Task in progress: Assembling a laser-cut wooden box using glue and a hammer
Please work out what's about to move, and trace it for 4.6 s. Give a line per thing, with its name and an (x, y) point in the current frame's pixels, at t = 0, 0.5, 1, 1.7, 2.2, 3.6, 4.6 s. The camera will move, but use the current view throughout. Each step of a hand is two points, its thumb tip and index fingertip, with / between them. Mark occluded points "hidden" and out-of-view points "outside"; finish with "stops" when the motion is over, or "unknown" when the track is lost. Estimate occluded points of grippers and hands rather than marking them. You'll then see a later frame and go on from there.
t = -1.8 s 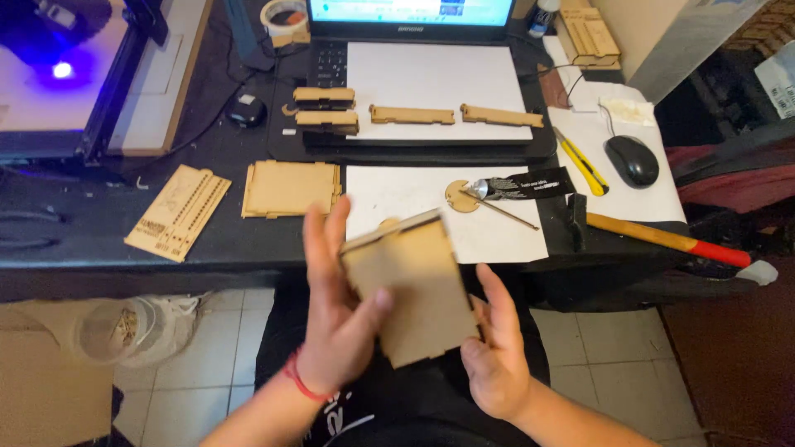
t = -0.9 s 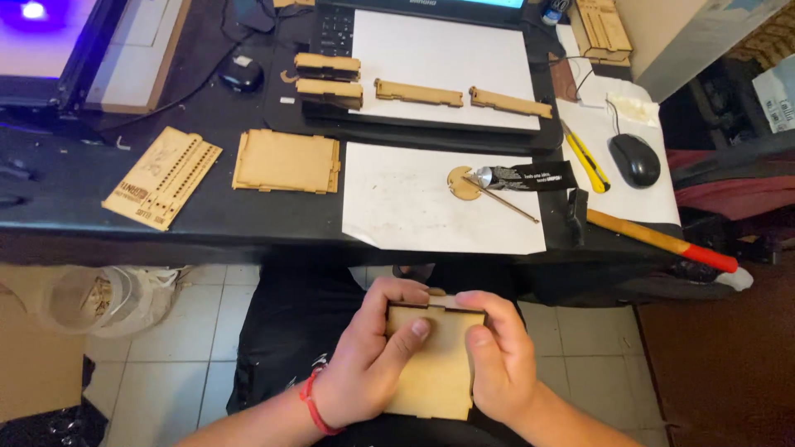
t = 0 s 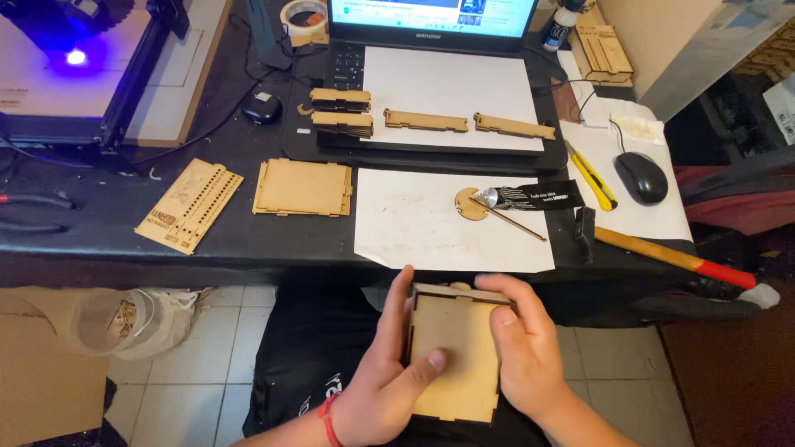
wooden box with engraved hinged lid: (456, 354) (448, 332) (472, 304) (456, 284) (484, 253) (479, 290) (445, 271)
left hand: (439, 353)/(408, 270) (425, 332)/(400, 260) (447, 382)/(453, 325) (399, 288)/(397, 261) (342, 280)/(359, 278) (422, 340)/(418, 245) (416, 276)/(399, 214)
right hand: (502, 312)/(481, 285) (503, 335)/(499, 265) (510, 289)/(514, 238) (496, 299)/(519, 266) (524, 282)/(559, 254) (543, 348)/(530, 266) (520, 297)/(442, 259)

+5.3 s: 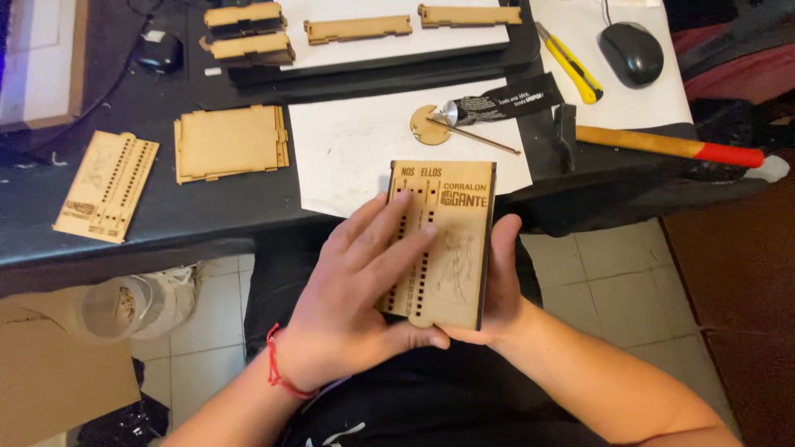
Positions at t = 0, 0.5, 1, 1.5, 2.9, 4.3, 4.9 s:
wooden box with engraved hinged lid: (437, 245) (419, 241) (406, 229) (423, 218) (419, 222) (418, 230) (433, 238)
left hand: (443, 349)/(433, 231) (339, 385)/(396, 254) (369, 281)/(403, 275) (383, 312)/(419, 292) (430, 274)/(390, 207) (399, 309)/(363, 223) (408, 338)/(369, 224)
right hand: (515, 221)/(404, 197) (491, 211)/(379, 204) (466, 217)/(387, 214) (497, 212)/(394, 195) (486, 203)/(397, 198) (496, 214)/(384, 209) (491, 224)/(385, 210)

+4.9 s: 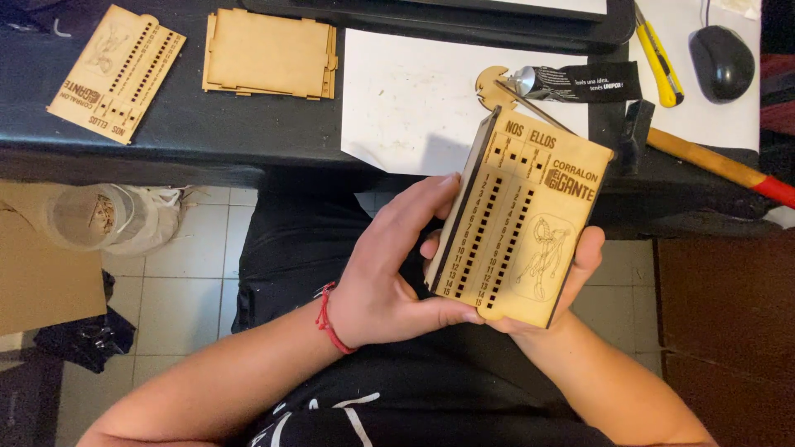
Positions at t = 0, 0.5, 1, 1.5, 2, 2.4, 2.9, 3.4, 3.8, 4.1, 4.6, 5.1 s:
wooden box with engraved hinged lid: (518, 217) (517, 223) (513, 218) (511, 214) (466, 213) (494, 200) (494, 202) (459, 220) (439, 227) (451, 214) (472, 201) (409, 237)
left hand: (471, 320)/(449, 186) (469, 329)/(451, 185) (472, 320)/(451, 183) (467, 307)/(442, 176) (421, 108)/(426, 117) (419, 291)/(422, 185) (422, 259)/(418, 162) (407, 177)/(405, 182) (397, 186)/(396, 179) (408, 205)/(407, 203) (411, 272)/(412, 263) (363, 190)/(379, 166)
right hand: (585, 216)/(459, 174) (584, 212)/(459, 171) (581, 214)/(457, 171) (579, 214)/(455, 172) (558, 209)/(436, 171) (564, 226)/(460, 184) (557, 231)/(452, 191) (520, 251)/(430, 219) (471, 254)/(418, 217) (493, 242)/(427, 206) (517, 228)/(445, 199) (520, 206)/(458, 208)

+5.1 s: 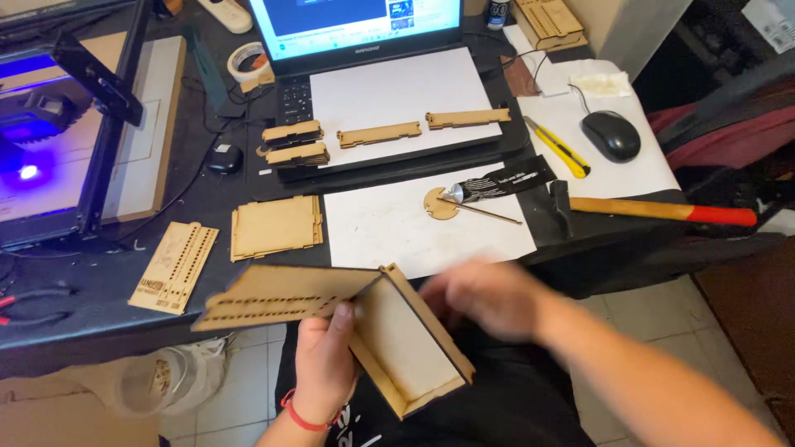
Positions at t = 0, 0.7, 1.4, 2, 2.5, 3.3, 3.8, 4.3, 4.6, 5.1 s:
wooden box with engraved hinged lid: (391, 333) (397, 353) (393, 351) (391, 352) (391, 351) (388, 352) (389, 353) (402, 365) (407, 366) (426, 363)
left hand: (346, 304)/(357, 283) (359, 324)/(370, 312) (355, 326)/(362, 309) (355, 327)/(362, 310) (354, 329)/(359, 310) (350, 330)/(353, 307) (343, 341)/(346, 318) (294, 351)/(360, 333) (374, 349)/(341, 289) (414, 388)/(361, 296)
right hand: (449, 290)/(420, 301) (587, 140)/(589, 114) (587, 137)/(595, 107) (584, 135)/(605, 102) (582, 135)/(601, 101) (598, 133)/(616, 103) (599, 134)/(617, 103) (600, 133)/(618, 103) (596, 129)/(619, 100) (590, 127)/(610, 103)

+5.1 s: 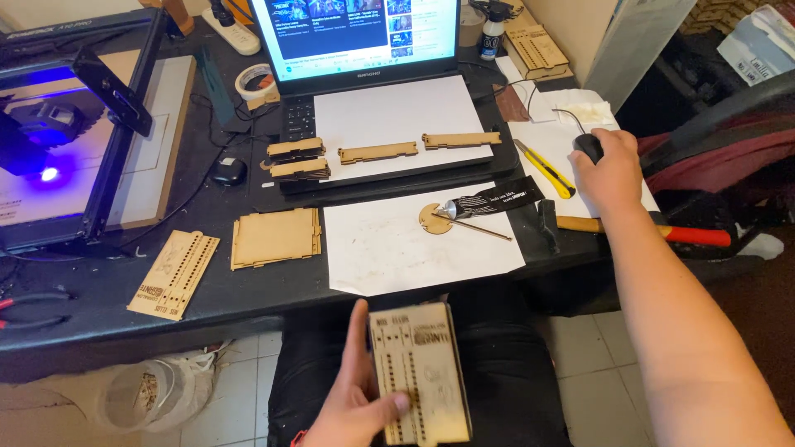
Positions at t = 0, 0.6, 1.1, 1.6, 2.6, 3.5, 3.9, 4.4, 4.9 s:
left hand: (407, 397)/(358, 307) (389, 373)/(369, 305) (390, 374)/(370, 308) (406, 411)/(382, 316) outside/(390, 327) outside/(396, 335) (404, 446)/(400, 339) outside/(398, 339) outside/(399, 336)
right hand: (576, 153)/(594, 133) (574, 161)/(581, 137) (578, 163)/(579, 139) (576, 164)/(579, 138) (585, 163)/(596, 135) (587, 162)/(602, 135) (587, 163)/(602, 136) (586, 162)/(606, 140) (587, 162)/(600, 137)

